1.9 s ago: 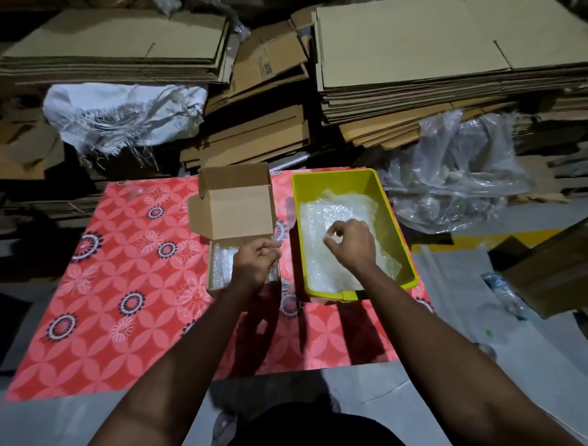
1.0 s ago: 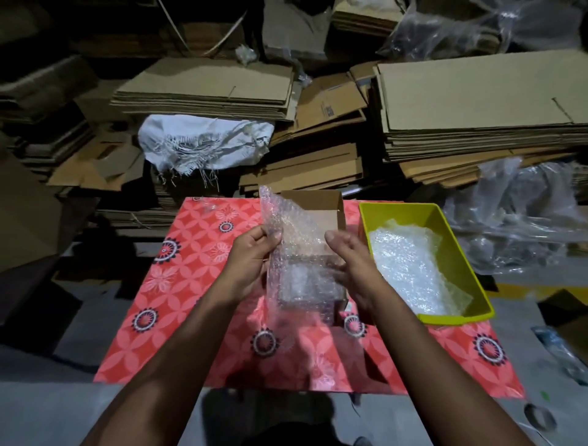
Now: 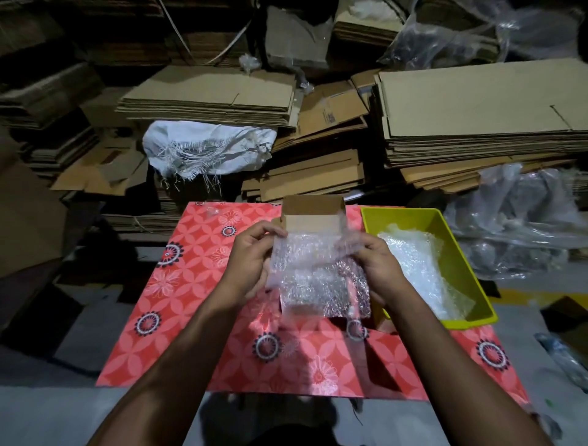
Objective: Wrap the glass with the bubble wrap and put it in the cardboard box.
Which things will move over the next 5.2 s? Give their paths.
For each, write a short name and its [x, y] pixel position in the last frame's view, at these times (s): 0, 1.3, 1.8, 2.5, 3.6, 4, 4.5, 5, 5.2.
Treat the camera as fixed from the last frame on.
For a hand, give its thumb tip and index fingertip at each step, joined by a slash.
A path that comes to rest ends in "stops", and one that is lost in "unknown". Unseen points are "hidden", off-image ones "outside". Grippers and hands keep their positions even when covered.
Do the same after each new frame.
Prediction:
clear bubble wrap sheet: [319, 271] [316, 271] [325, 266] [321, 267] [317, 278] [340, 271] stops
left hand: [278, 240]/[285, 235] [297, 275]/[299, 255] [296, 255]/[301, 255] [288, 267]/[296, 262] [312, 287]/[311, 281] [292, 287]/[290, 278] [293, 301]/[301, 284] stops
right hand: [339, 253]/[336, 251] [334, 280]/[334, 276] [348, 249]/[347, 257] [351, 269]/[338, 260] [319, 279]/[323, 276] [341, 265]/[348, 268] [321, 283]/[315, 275] [315, 283]/[316, 280] [309, 284]/[317, 276]

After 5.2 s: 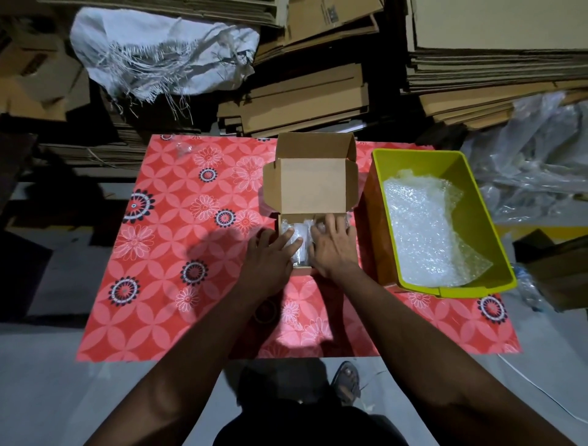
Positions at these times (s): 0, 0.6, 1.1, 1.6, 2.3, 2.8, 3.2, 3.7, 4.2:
clear bubble wrap sheet: [344, 226] [342, 233] [341, 235] [338, 237] [338, 237] hidden hidden hidden hidden
clear bubble wrap sheet: [427, 232] [427, 232] [427, 232] [427, 232] [419, 228] [379, 245] [335, 252] [340, 247] [336, 227]
left hand: [288, 264]/[297, 241] [290, 263]/[295, 242] [292, 263]/[298, 239] [299, 259]/[300, 241] [354, 254]/[350, 238] [370, 228]/[362, 207] [309, 228]/[315, 224] [308, 230]/[305, 238] [319, 204]/[315, 186]
right hand: [311, 243]/[319, 233] [318, 263]/[320, 267] [302, 261]/[314, 267] [361, 227]/[354, 220] [424, 222]/[424, 222] [379, 206]/[369, 207] [349, 226]/[350, 243] [353, 220]/[354, 218] [359, 179]/[361, 186]

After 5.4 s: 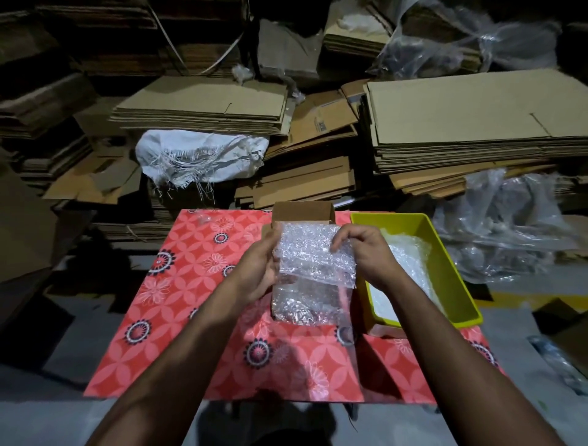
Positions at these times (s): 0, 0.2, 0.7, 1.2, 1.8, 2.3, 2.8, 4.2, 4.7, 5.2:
clear bubble wrap sheet: [314, 267] [311, 263] [309, 266] [312, 257] [310, 249] [309, 259] [308, 295] [299, 272] stops
left hand: [283, 229]/[287, 227] [295, 245]/[298, 245] [279, 245]/[289, 239] [293, 252]/[289, 254] [274, 238]/[282, 240] [286, 262]/[286, 251] [288, 304]/[285, 291] [286, 277]/[289, 276] [289, 289]/[291, 276] [291, 285]/[293, 281]
right hand: [347, 250]/[332, 250] [339, 226]/[330, 224] [335, 251]/[321, 246] [323, 253]/[324, 232] [343, 237]/[328, 241] [332, 261]/[326, 249] [325, 310]/[323, 289] [314, 273]/[312, 272] [307, 288]/[311, 276] [300, 289]/[305, 278]

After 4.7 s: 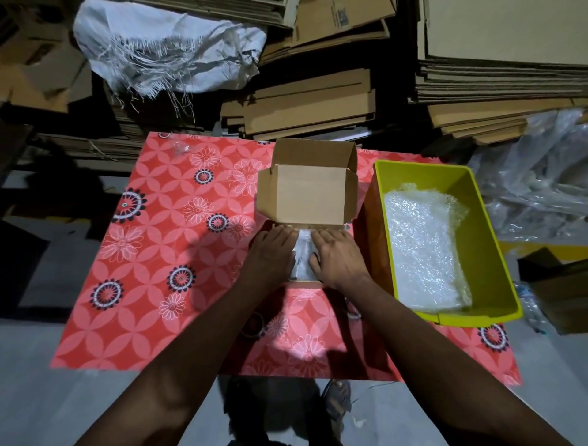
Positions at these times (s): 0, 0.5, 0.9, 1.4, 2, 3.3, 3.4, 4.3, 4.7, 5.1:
clear bubble wrap sheet: [304, 235] [304, 235] [306, 237] [328, 239] [328, 239] hidden hidden hidden hidden hidden
clear bubble wrap sheet: [425, 248] [425, 248] [425, 248] [419, 242] [427, 249] [319, 265] [315, 265] [324, 265] [342, 267] [324, 244]
clear bubble wrap sheet: hidden hidden hidden hidden hidden hidden hidden [368, 262] [377, 276] [377, 276]
left hand: [290, 255]/[292, 237] [294, 251]/[295, 244] [288, 258]/[290, 244] [306, 255]/[311, 229] [340, 259]/[335, 231] [297, 251]/[294, 221] [275, 234]/[289, 225] [277, 250]/[284, 252] [291, 230]/[295, 220] [305, 247]/[253, 195]
right hand: [313, 254]/[317, 237] [304, 256]/[309, 239] [317, 253]/[320, 240] [408, 248]/[419, 239] [424, 235]/[440, 223] [345, 249]/[361, 255] [347, 259]/[363, 265] [360, 259]/[368, 265] [381, 250]/[388, 263] [383, 216]/[364, 220]

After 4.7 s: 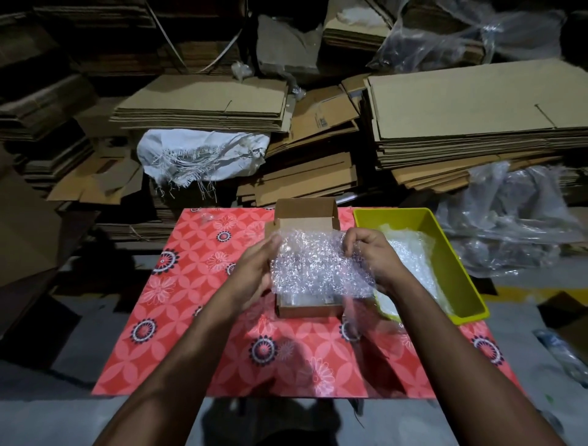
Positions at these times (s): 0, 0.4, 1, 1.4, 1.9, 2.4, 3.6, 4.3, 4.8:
clear bubble wrap sheet: [319, 264] [308, 254] [305, 254] [304, 258] [305, 262] [307, 268] [289, 281] [284, 282] [284, 285]
left hand: [282, 237]/[287, 239] [292, 251]/[259, 229] [295, 257]/[293, 249] [283, 250]/[286, 254] [283, 258]/[282, 244] [285, 266]/[288, 255] [266, 301]/[273, 283] [280, 299]/[283, 284] [280, 302]/[283, 296]
right hand: [349, 255]/[347, 255] [345, 231]/[336, 238] [323, 237]/[327, 232] [322, 255]/[316, 247] [340, 246]/[318, 240] [327, 267]/[318, 257] [292, 278]/[295, 281] [293, 276]/[291, 283] [287, 275]/[289, 279]

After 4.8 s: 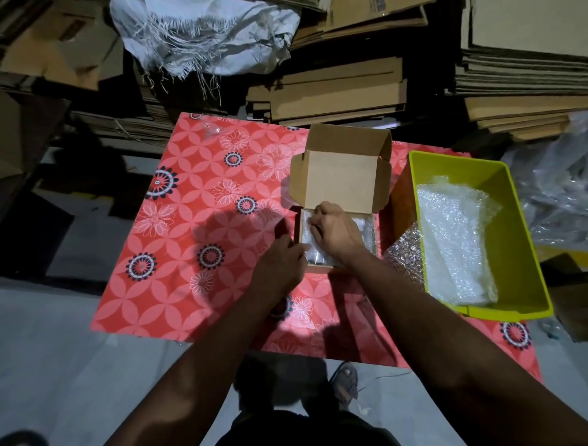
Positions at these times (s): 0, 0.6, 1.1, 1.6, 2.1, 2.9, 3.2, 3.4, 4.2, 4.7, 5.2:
clear bubble wrap sheet: [407, 257] [407, 257] [407, 257] [407, 257] [407, 257] [403, 280] [406, 281] [406, 283] [404, 262] [367, 267] [309, 255]
left hand: [302, 258]/[305, 250] [310, 261]/[305, 255] [312, 260]/[312, 245] [315, 270]/[307, 256] [320, 270]/[305, 272] [355, 268]/[356, 257] [363, 244]/[354, 214] [364, 251]/[351, 219] [380, 261]/[369, 225] [331, 255]/[340, 247] [276, 242]/[284, 225]
right hand: [313, 226]/[314, 230] [312, 229]/[308, 224] [358, 257]/[360, 237] [347, 259]/[361, 233] [352, 261]/[361, 255] [431, 267]/[432, 266] [438, 268]/[435, 268] [440, 273]/[440, 274] [427, 256]/[432, 265] [342, 293]/[331, 284] [343, 265]/[332, 268]

